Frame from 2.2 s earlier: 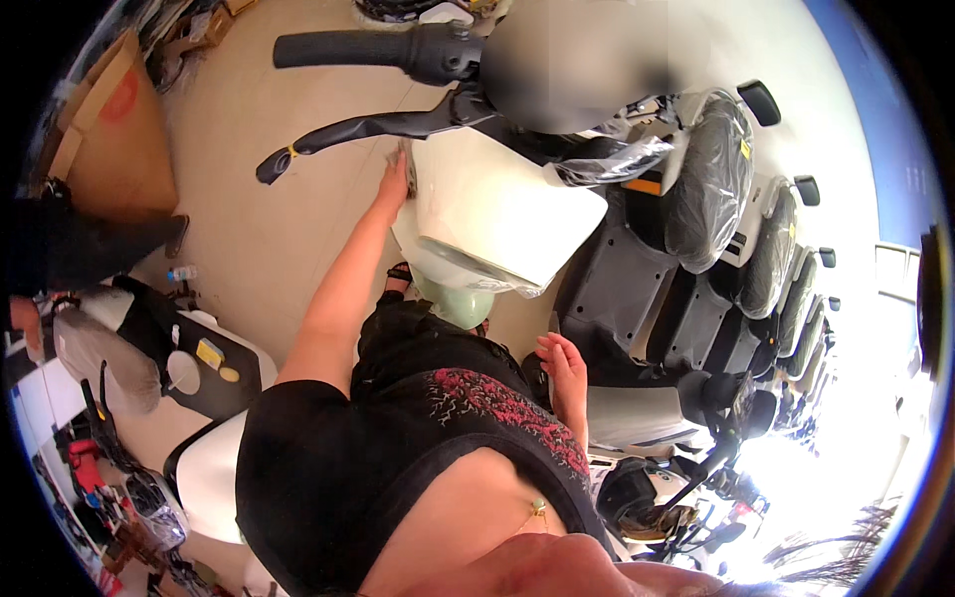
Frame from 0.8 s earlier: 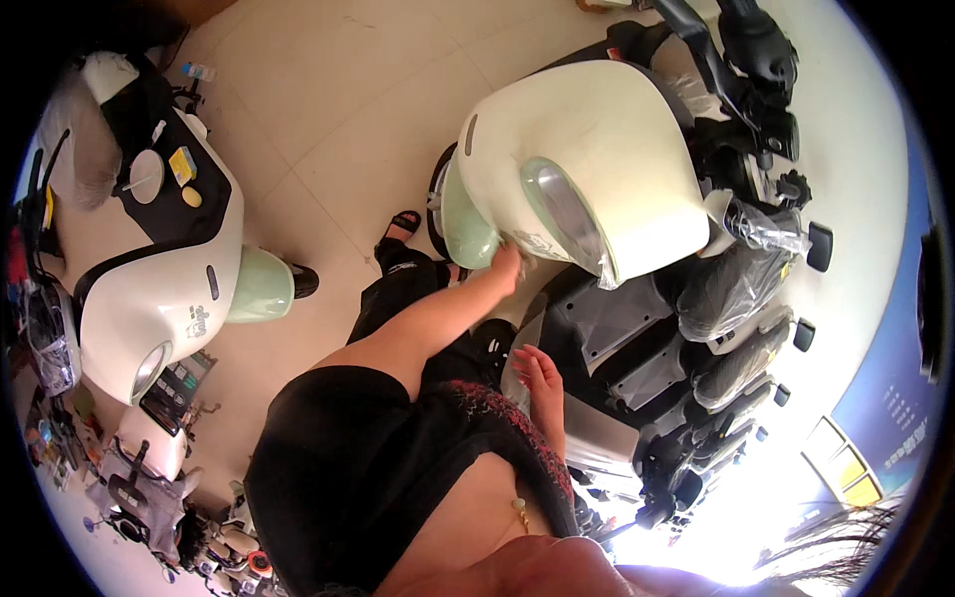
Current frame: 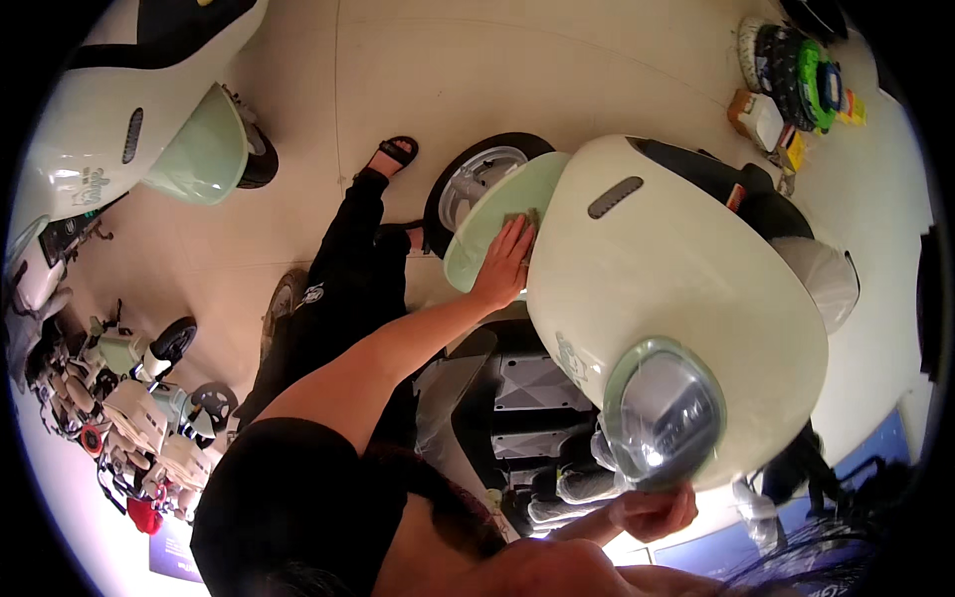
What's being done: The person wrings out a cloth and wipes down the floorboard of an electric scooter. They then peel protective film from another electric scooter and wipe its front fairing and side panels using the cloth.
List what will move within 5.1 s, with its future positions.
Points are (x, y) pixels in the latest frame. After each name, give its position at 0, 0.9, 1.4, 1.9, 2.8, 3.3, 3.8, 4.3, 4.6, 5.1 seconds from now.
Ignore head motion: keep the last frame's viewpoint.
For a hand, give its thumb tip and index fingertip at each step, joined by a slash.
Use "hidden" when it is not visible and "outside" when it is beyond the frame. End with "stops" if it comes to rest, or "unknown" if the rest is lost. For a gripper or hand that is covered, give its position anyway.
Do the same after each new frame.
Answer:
grey-brown cloth: (527, 222) (560, 169) (563, 172) (487, 221) (540, 191) (495, 185) (497, 150) (553, 123) (577, 192) (571, 165)
left hand: (525, 256)/(528, 225) (564, 203)/(574, 185) (558, 189)/(562, 174) (487, 241)/(484, 214) (529, 220)/(546, 193) (487, 163)/(502, 165) (482, 131)/(501, 133) (437, 112)/(448, 119) (430, 117)/(439, 119) (450, 118)/(455, 123)
right hand: (672, 497)/(687, 490) (683, 492)/(694, 495) (681, 490)/(695, 495) (680, 489)/(695, 496) (678, 490)/(693, 500) (569, 430)/(582, 423) (512, 139)/(518, 130) (557, 130)/(567, 127) (567, 246)/(562, 241) (560, 200)/(554, 200)

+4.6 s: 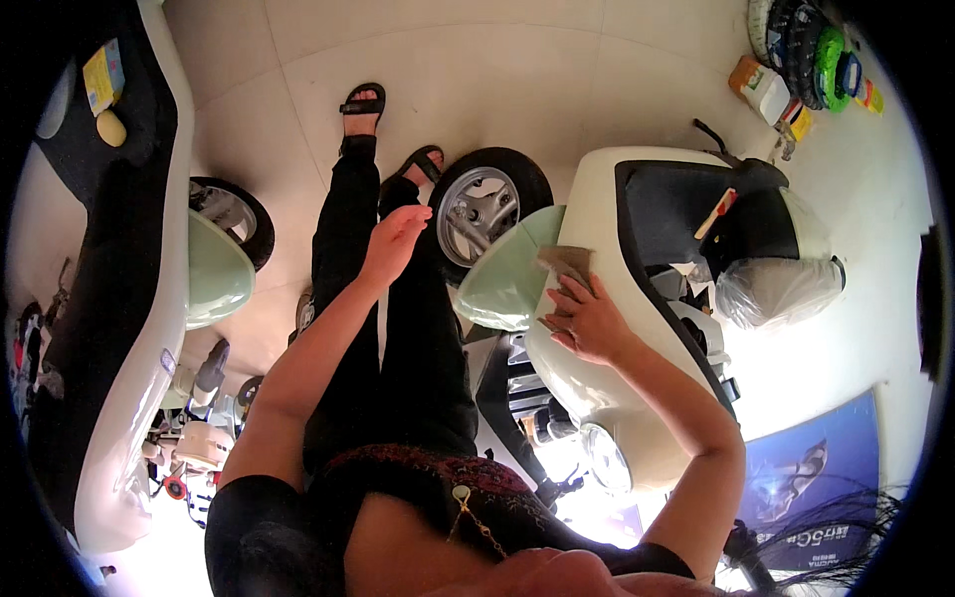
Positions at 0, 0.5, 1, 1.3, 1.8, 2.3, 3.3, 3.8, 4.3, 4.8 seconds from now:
grey-brown cloth: (564, 273) (561, 198) (589, 164) (593, 162) (579, 163) (557, 176) (576, 210) (583, 153) (647, 144) (646, 162)
left hand: (421, 217)/(428, 210) (437, 186)/(442, 184) (463, 163)/(468, 163) (461, 156)/(466, 160) (463, 152)/(468, 155) (462, 151)/(466, 155) (418, 151)/(428, 149) (526, 137)/(529, 138) (580, 106)/(573, 113) (619, 82)/(609, 91)
right hand: (554, 333)/(550, 321) (551, 245)/(544, 236) (580, 183)/(579, 176) (595, 191)/(589, 178) (578, 181)/(579, 172) (567, 186)/(573, 184) (569, 265)/(557, 245) (564, 173)/(561, 168) (633, 152)/(636, 148) (631, 163)/(634, 158)

